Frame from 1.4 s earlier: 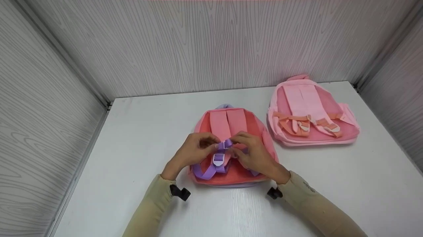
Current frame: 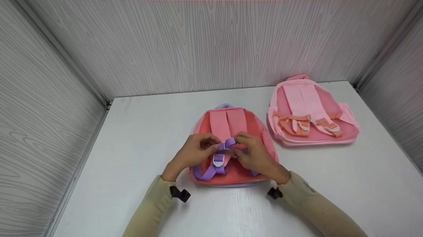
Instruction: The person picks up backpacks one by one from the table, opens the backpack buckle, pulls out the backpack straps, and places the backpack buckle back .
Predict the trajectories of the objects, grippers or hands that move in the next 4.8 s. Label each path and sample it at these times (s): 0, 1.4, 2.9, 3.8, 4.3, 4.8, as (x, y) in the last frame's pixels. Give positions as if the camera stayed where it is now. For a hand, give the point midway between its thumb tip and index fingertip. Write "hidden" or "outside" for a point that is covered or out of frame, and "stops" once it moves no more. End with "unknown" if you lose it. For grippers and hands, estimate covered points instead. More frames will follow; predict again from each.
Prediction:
right hand: (225, 145) (226, 144) (224, 144) (217, 139) stops

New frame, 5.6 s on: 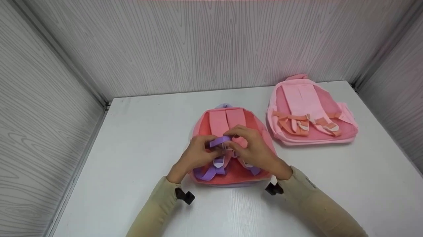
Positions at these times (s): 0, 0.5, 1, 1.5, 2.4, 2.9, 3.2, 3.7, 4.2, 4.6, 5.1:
left hand: (222, 147) (224, 145) (224, 145) (224, 145) (224, 144) (222, 142) (224, 142) (227, 142) (231, 142) (232, 141) (236, 142)
right hand: (221, 138) (225, 136) (230, 135) (237, 132) (257, 129) (257, 133) (257, 133) (260, 132) stops

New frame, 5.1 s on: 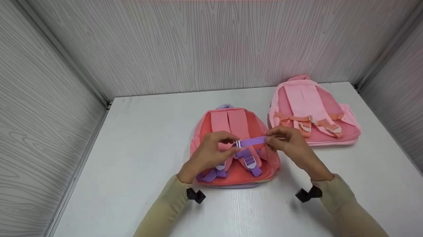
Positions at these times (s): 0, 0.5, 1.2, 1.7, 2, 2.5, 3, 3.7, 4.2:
left hand: (237, 143) (242, 142) (249, 142) (252, 141) (253, 142) (256, 143) (260, 143) (268, 145) (270, 146)
right hand: (262, 136) (263, 135) (265, 136) (265, 136) (264, 137) (266, 137) (269, 138) (273, 141) (273, 142)

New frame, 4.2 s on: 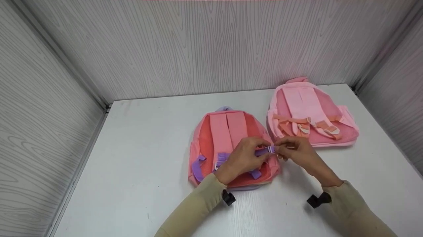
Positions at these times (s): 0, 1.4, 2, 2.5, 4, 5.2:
coral backpack with purple straps: (233, 150) (233, 150) (233, 150) (233, 150) (200, 147) (175, 139)
left hand: (269, 148) (244, 144) (206, 143) (187, 152) (158, 157) (132, 150)
right hand: (272, 144) (274, 146) (274, 151) (271, 154) (236, 154) (208, 144)

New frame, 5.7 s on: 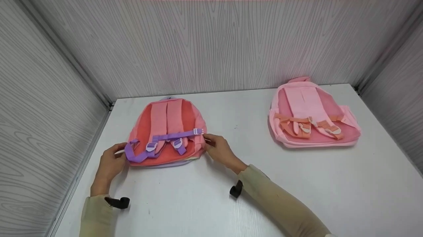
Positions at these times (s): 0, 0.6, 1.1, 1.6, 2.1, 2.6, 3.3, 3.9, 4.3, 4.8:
coral backpack with purple straps: (167, 132) (158, 129) stops
left hand: (126, 145) (116, 140) (111, 140) (111, 135) (139, 129) (178, 125) (214, 124) (237, 123) (255, 125) (269, 124)
right hand: (198, 136) (189, 133) (187, 132) (197, 130) (221, 124) (248, 117) (298, 105) (333, 100) (347, 103) (353, 109)

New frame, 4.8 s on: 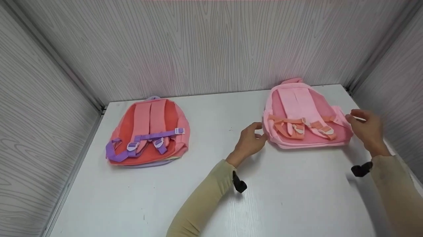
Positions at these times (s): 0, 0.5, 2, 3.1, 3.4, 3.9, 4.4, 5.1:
light pink backpack with orange straps: (305, 116) (304, 116) (286, 121) (260, 126) (253, 127) (247, 131) (240, 134) (237, 134)
left hand: (263, 125) (268, 125) (254, 133) (226, 139) (219, 140) (210, 144) (202, 147) (198, 145)
right hand: (345, 110) (343, 114) (321, 120) (295, 126) (289, 127) (281, 132) (274, 137) (275, 134)

